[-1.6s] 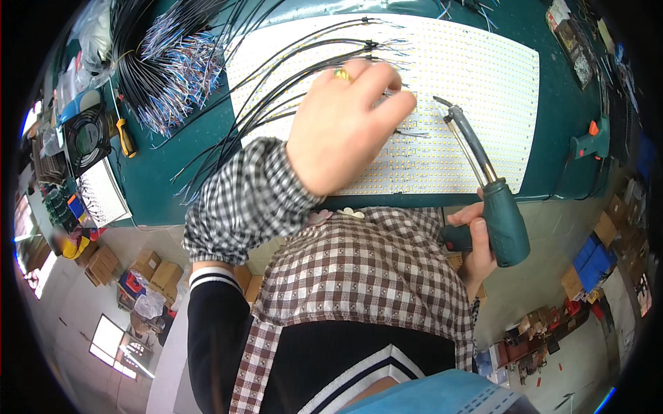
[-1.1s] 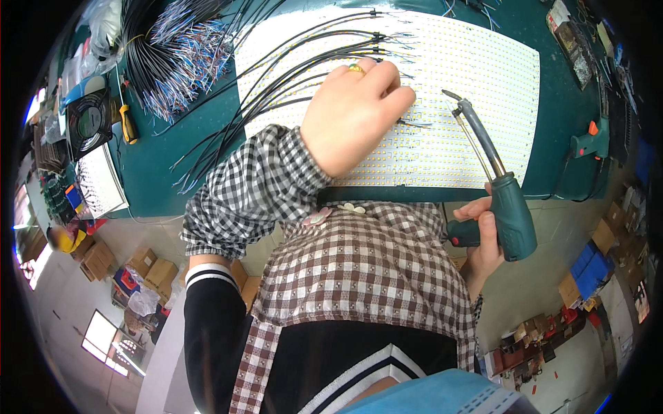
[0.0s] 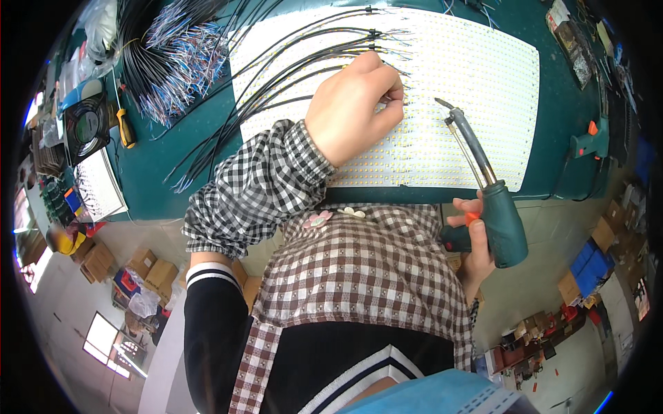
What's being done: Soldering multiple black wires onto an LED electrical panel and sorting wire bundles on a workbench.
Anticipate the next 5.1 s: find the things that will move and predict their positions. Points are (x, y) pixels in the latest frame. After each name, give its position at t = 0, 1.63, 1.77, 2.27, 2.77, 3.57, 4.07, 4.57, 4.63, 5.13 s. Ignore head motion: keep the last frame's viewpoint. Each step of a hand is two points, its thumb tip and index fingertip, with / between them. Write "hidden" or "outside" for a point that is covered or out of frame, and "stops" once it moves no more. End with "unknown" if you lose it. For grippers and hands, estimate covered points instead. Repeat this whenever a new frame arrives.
green soldering gun: (498, 202) (488, 198) (487, 199) (495, 199) (494, 200) (486, 197) (486, 197) (489, 199) (489, 199) (502, 195)
right hand: (475, 219)/(483, 190) (460, 217)/(461, 209) (461, 217)/(460, 208) (471, 216)/(481, 186) (474, 218)/(475, 189) (459, 216)/(463, 200) (457, 215)/(460, 204) (463, 218)/(466, 202) (463, 218)/(467, 200) (481, 213)/(483, 185)

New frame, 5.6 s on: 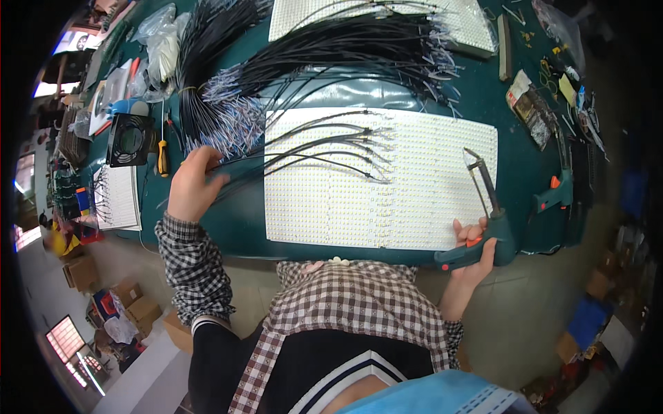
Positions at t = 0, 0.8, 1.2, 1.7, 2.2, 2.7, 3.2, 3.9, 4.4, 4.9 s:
green soldering gun: (497, 226) (512, 235) (517, 242) (513, 248) (516, 260) (513, 261) (512, 261) (507, 258) (506, 255) (494, 256)
small bunch of black wires: (347, 7) outside (378, 23) (386, 115) (387, 213) (379, 202) (396, 212) (394, 210) (391, 230) (366, 229)
left hand: (222, 175)/(218, 158) outside outside unknown
right hand: (494, 240)/(481, 218) (509, 253)/(495, 228) (515, 242)/(502, 220) (511, 263)/(500, 239) (513, 279)/(502, 251) (508, 282)/(497, 254) (507, 283)/(496, 255) (501, 280)/(489, 252) (500, 279)/(488, 251) (488, 281)/(477, 250)

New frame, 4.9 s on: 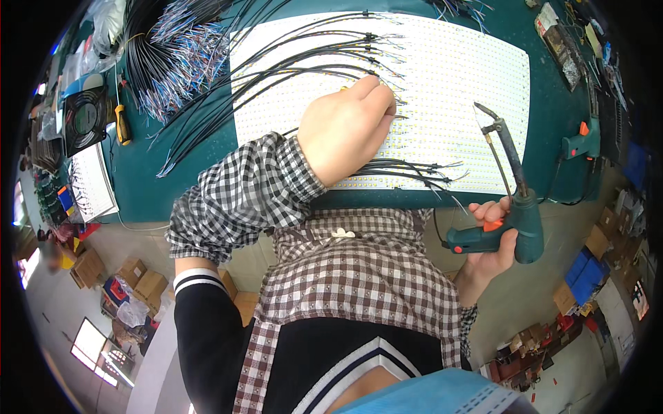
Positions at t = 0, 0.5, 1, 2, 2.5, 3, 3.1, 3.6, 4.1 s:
green soldering gun: (523, 207) (511, 213) (494, 221) (482, 216) (477, 214) (476, 213) (479, 214) (487, 215) (489, 214)
right hand: (516, 236)/(503, 197) (496, 239)/(493, 202) (476, 244)/(474, 211) (457, 239)/(456, 225) (451, 235)/(451, 223) (449, 232)/(450, 225) (451, 234)/(451, 225) (467, 236)/(469, 203) (466, 235)/(468, 210)

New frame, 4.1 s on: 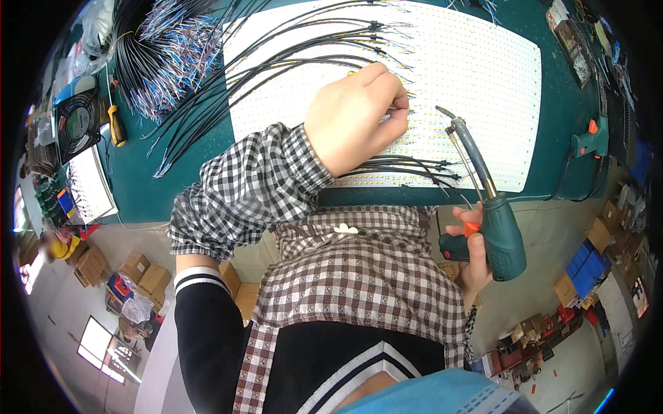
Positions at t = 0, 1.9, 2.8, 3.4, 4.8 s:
green soldering gun: (497, 213) (491, 214) (516, 221) (523, 223) (512, 224)
black wire: hidden hidden (400, 137) (403, 137) (351, 126)
right hand: (473, 234)/(475, 208) (465, 236)/(462, 224) (498, 244)/(500, 207) (502, 246)/(504, 207) (487, 245)/(494, 208)

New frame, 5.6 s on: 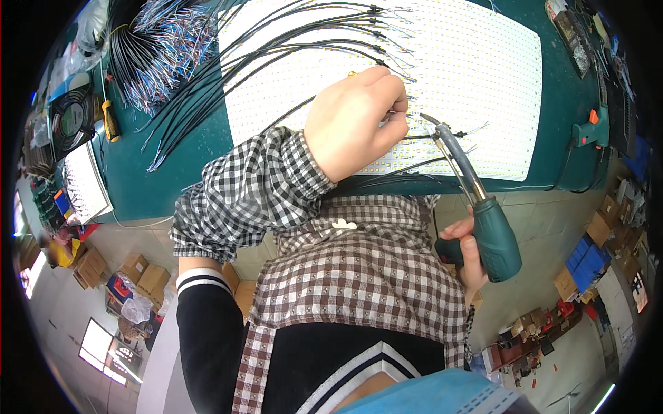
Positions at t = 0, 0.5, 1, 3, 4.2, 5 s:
green soldering gun: (489, 217) (483, 211) (487, 213) (484, 212) (519, 217) (536, 231)
small bunch of black wires: (392, 171) (392, 171) (392, 171) (392, 171) (401, 153) (391, 139)
black wire: (347, 116) (345, 116) hidden (348, 115) (295, 98) (295, 98)
right hand: (466, 238)/(468, 205) (459, 232)/(462, 202) (463, 234)/(467, 201) (462, 233)/(462, 202) (498, 237)/(500, 202) (522, 252)/(519, 212)

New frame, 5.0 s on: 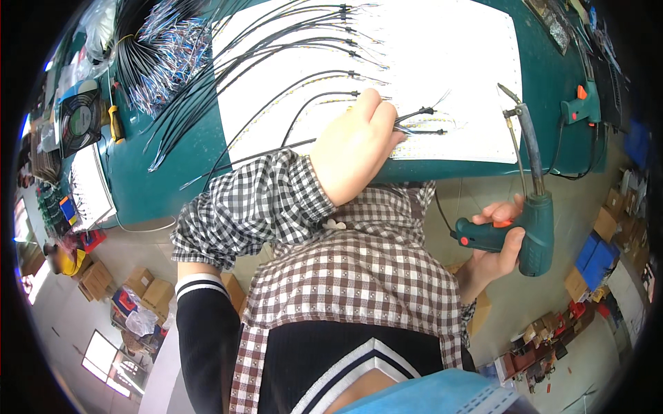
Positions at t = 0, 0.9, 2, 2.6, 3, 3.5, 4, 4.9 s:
green soldering gun: (537, 209) (546, 203) (536, 209) (520, 216) (514, 220) (506, 218) (493, 216) (486, 215)
small bunch of black wires: (378, 129) (351, 52) (341, 46) (329, 50) stops
left hand: (399, 138)/(392, 120) (366, 46)/(368, 33) (354, 13)/(364, 4) (371, 115)/(368, 108) (379, 118)/(375, 112) (379, 117)/(374, 110) (381, 114)/(376, 108) (384, 114)/(374, 109)
right hand: (524, 232)/(517, 193) (532, 226)/(526, 188) (520, 230)/(515, 192) (501, 239)/(503, 201) (494, 245)/(496, 206) (484, 244)/(488, 204) (475, 241)/(477, 204) (463, 237)/(460, 217)

